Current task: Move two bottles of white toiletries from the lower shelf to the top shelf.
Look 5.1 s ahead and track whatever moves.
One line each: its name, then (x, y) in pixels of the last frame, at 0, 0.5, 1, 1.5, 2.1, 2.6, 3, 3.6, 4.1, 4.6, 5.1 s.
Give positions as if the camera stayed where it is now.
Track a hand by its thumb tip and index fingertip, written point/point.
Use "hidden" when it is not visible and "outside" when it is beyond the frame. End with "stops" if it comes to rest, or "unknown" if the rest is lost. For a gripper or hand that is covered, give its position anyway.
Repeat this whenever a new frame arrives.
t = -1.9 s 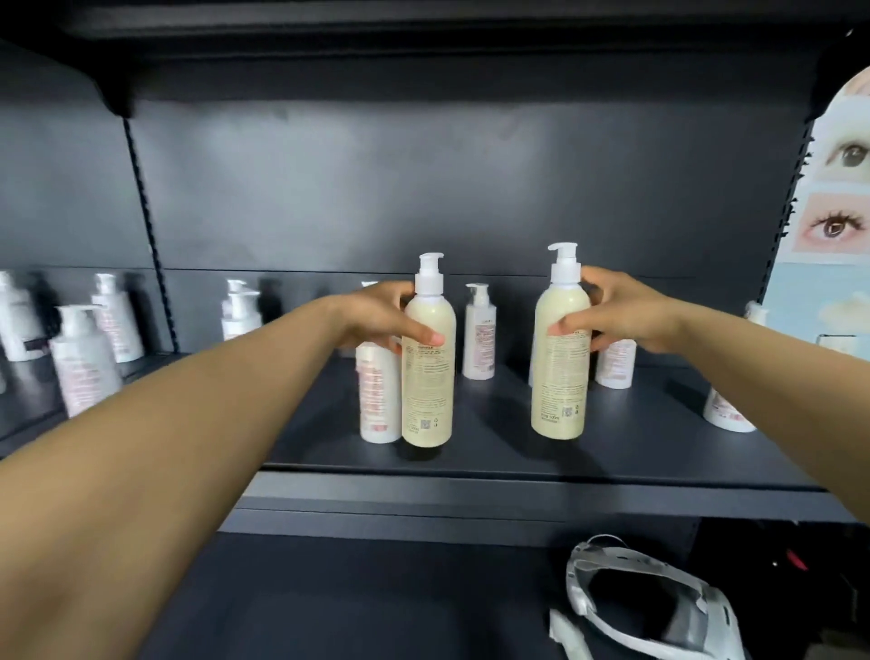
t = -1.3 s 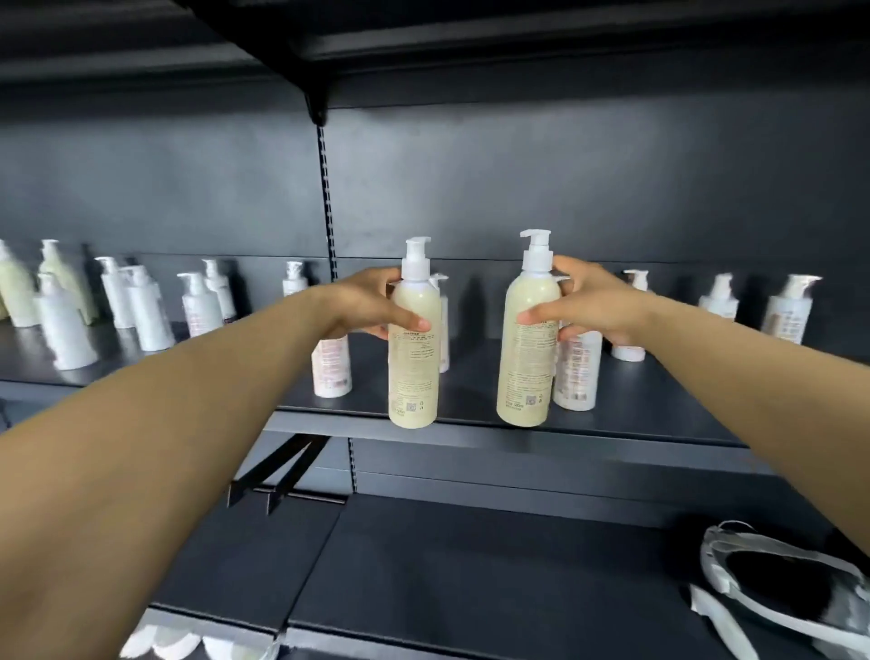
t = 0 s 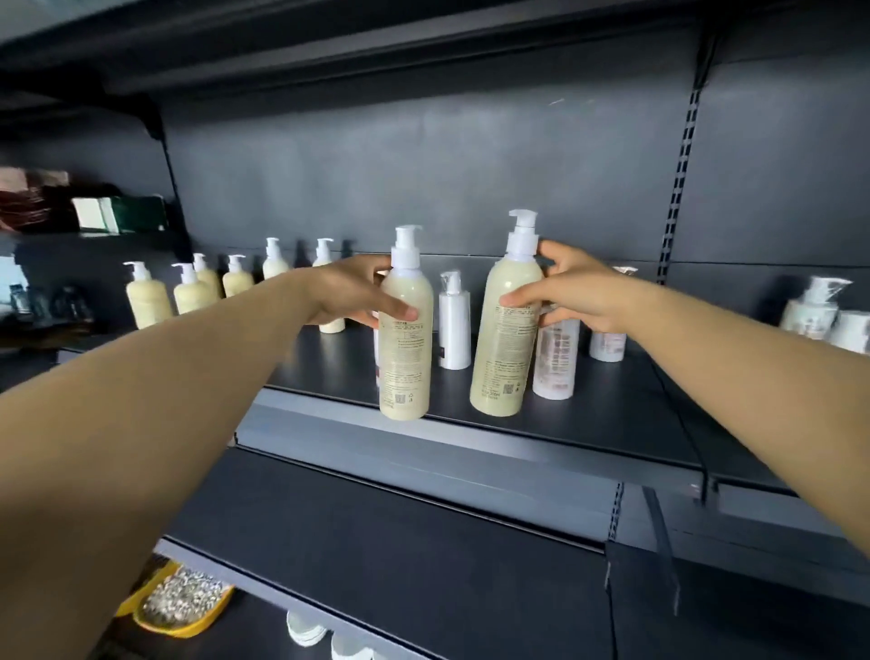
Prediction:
tall pale yellow pump bottle: (405, 333) (269, 310) (240, 289) (251, 301) (256, 304) (256, 304) hidden hidden hidden hidden hidden
tall pale yellow pump bottle: (506, 327) (291, 289) (252, 272) (233, 280) (223, 280) stops
white pump bottle with red text: (555, 354) (555, 354) (555, 354) (555, 354) (555, 354) (555, 354) (555, 354) (555, 354) (561, 347) (544, 329) (513, 325)
white pump bottle with red text: (824, 414) (824, 414) (824, 414) (824, 414) (824, 414) (824, 414) (824, 414) (824, 414) (825, 403) (725, 361) (590, 351)
left hand: (416, 319)/(424, 288) (270, 296)/(275, 271) (239, 278)/(246, 258) (245, 290)/(252, 272) (234, 286)/(236, 275) (277, 244)/(291, 216) (421, 274)/(430, 233) (549, 333)/(546, 296) (565, 334)/(577, 317) (548, 321)/(555, 299) (518, 320)/(520, 302)
right hand: (502, 304)/(501, 259) (333, 279)/(340, 249) (290, 274)/(299, 247) (285, 294)/(302, 269) (290, 295)/(310, 270) (364, 267)/(377, 231) (549, 310)/(561, 256) (766, 353)/(787, 288) (817, 367)/(817, 325) (726, 342)/(737, 307) (580, 331)/(583, 297)

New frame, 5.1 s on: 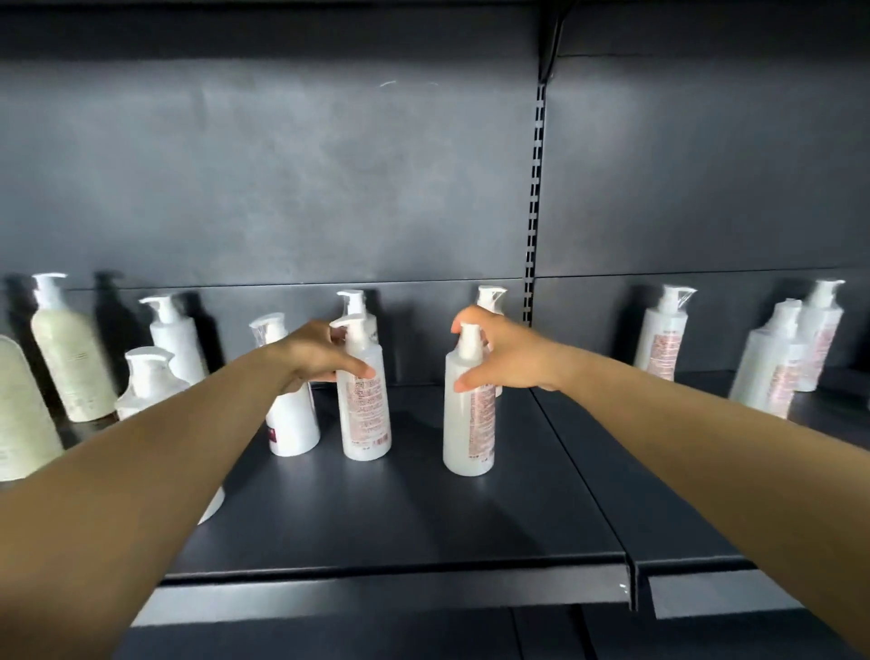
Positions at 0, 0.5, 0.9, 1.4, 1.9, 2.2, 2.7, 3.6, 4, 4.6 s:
white pump bottle with red text: (363, 395) (398, 390) stops
white pump bottle with red text: (491, 320) (491, 320) (491, 320) (491, 320) (491, 320) (489, 349) (483, 348) (435, 335) stops
white pump bottle with red text: (768, 365) (768, 365) (768, 365) (768, 365) (838, 367) (791, 363) (669, 354) (524, 346) stops
left hand: (372, 379)/(371, 352) (398, 314)/(390, 285) (527, 296)/(506, 261) (582, 332)/(557, 284) (525, 329)/(507, 281) (510, 307)/(490, 294) (487, 303)/(485, 299) (473, 290)/(462, 272) (626, 285)/(599, 262) (815, 320)/(760, 294)
right hand: (455, 388)/(451, 338) (533, 373)/(508, 310) (692, 342)/(651, 284) (802, 342)/(759, 285) (781, 359)/(759, 329) (758, 359)/(736, 330) (660, 346)/(640, 314) (552, 329)/(528, 279) (770, 319)/(737, 265) outside

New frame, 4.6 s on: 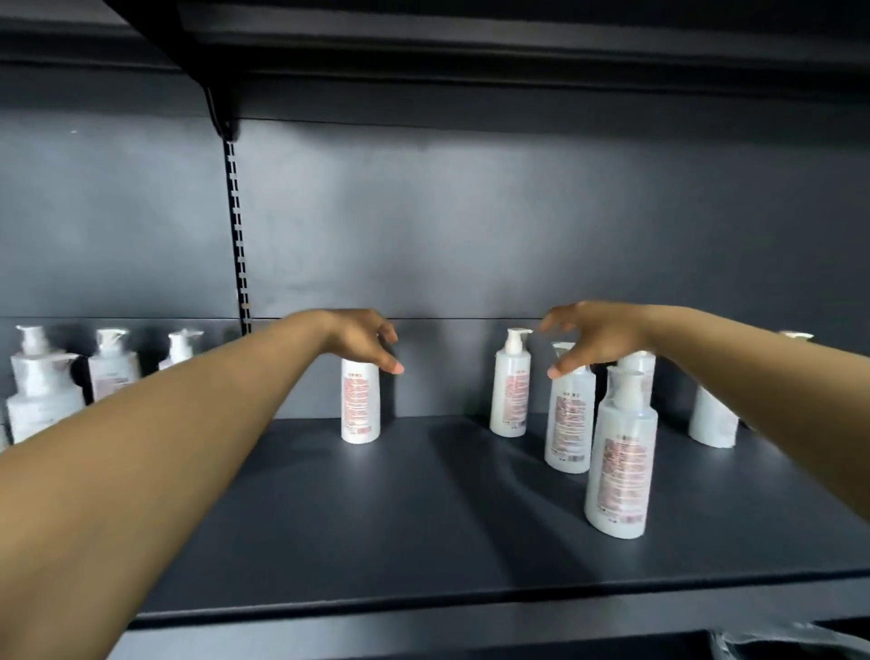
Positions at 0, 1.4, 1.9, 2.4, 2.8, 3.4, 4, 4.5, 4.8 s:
white pump bottle with red text: (360, 395) (361, 392) (317, 397) (129, 428) (108, 446) (117, 449) stops
white pump bottle with red text: (621, 460) (621, 460) (531, 452) (239, 431) (223, 454) stops
left hand: (401, 364)/(392, 338) (375, 381)/(349, 357) (331, 382)/(303, 355) (156, 406)/(139, 370) (133, 422)/(123, 388) (113, 388)/(106, 339) (342, 347)/(352, 287) (505, 374)/(486, 332) (519, 381)/(495, 352)
right hand: (548, 376)/(537, 333) (619, 441)/(596, 394) (524, 442)/(512, 405) (206, 418)/(215, 381) (182, 442)/(198, 399) (219, 418)/(249, 369) (487, 402)/(480, 335) (609, 388)/(599, 340) (591, 402)/(572, 372)

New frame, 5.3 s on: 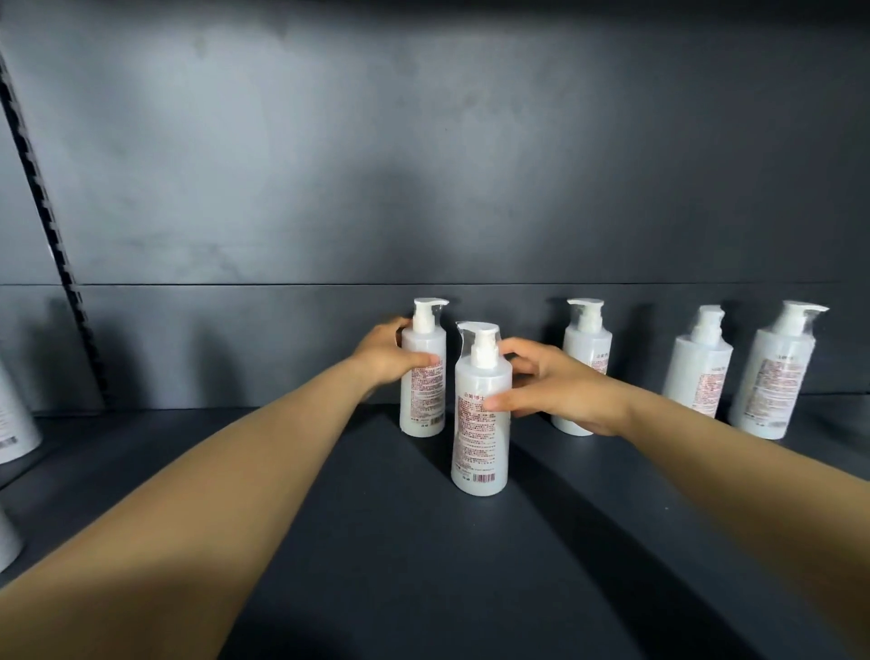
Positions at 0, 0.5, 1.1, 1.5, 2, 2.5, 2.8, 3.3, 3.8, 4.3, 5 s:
white pump bottle with red text: (423, 373) (249, 357) (110, 382) (77, 386) (37, 403) stops
white pump bottle with red text: (481, 416) (354, 385) (169, 393) stops
white pump bottle with red text: (582, 370) (582, 370) (582, 370) (582, 370) (582, 370) (582, 370) (582, 370) (584, 374) (585, 374) (534, 384) (113, 454)
white pump bottle with red text: (697, 366) (697, 366) (697, 366) (697, 366) (697, 366) (697, 366) (697, 366) (707, 387) (709, 389) (658, 396) (245, 481)
left hand: (436, 361)/(420, 327) (272, 343)/(257, 322) (128, 352)/(128, 338) (132, 331)/(109, 304) (209, 320)/(238, 253) (448, 337)/(454, 273) (576, 354)/(554, 282) (600, 375)/(574, 341) (608, 361)/(579, 330) (556, 369)/(531, 339) (134, 445)/(130, 386)
right hand: (485, 408)/(477, 367) (362, 375)/(360, 335) (205, 380)/(208, 341) (217, 382)/(248, 334) (331, 387)/(348, 310) (606, 386)/(596, 310) (722, 357)/(699, 283) (705, 377)/(681, 308) (705, 376)/(686, 323) (656, 383)/(629, 320) (240, 457)/(227, 367)

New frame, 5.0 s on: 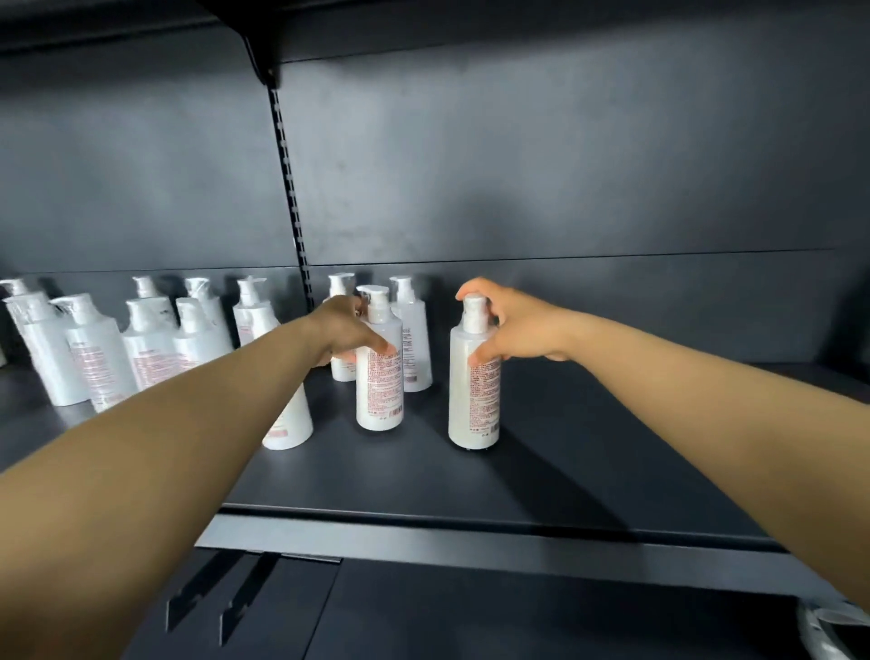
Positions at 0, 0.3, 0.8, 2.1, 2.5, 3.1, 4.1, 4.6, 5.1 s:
white pump bottle with red text: (379, 365) (367, 373) (366, 382) stops
white pump bottle with red text: (474, 380) (449, 384) (452, 357) stops
white pump bottle with red text: outside outside outside outside outside outside (670, 325) (527, 343) (527, 342)
white pump bottle with red text: outside outside outside outside outside outside (831, 345) (603, 348) (602, 348)
left hand: (395, 358)/(380, 324) (380, 366)/(362, 329) (366, 362)/(342, 328) outside outside outside (688, 313)/(661, 291) (550, 335)/(523, 313) (545, 338)/(514, 310)
right hand: (470, 364)/(455, 307) (443, 370)/(431, 305) (474, 369)/(455, 291) outside outside outside (844, 325)/(813, 270) (600, 332)/(583, 282) (603, 332)/(591, 268)

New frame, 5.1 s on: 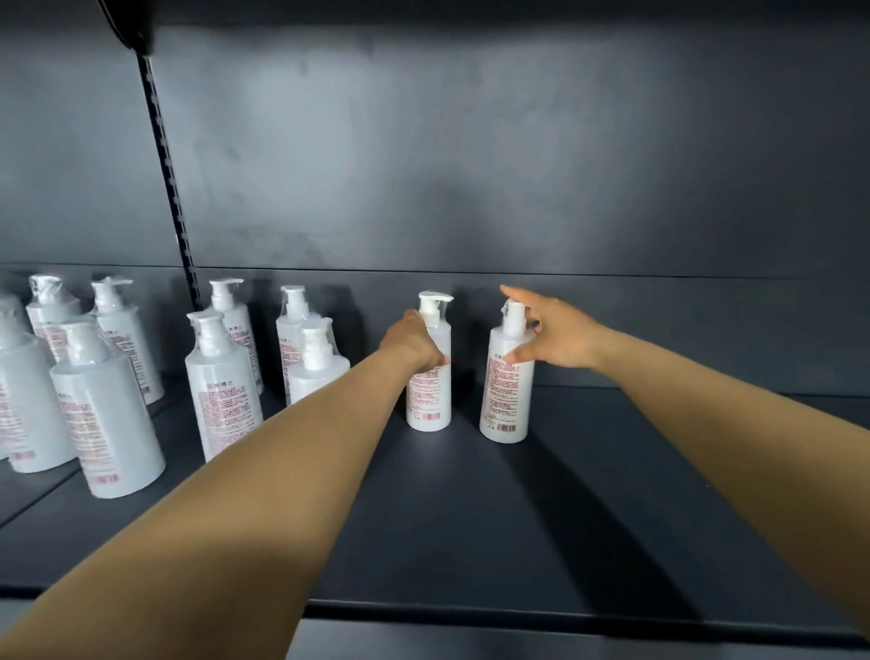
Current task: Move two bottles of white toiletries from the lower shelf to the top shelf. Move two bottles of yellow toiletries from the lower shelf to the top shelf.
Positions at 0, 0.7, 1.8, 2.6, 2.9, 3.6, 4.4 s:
left hand: (449, 363)/(422, 329) (396, 327)/(381, 252) outside outside outside outside outside
right hand: (507, 361)/(501, 288) (489, 351)/(464, 255) outside outside outside outside outside

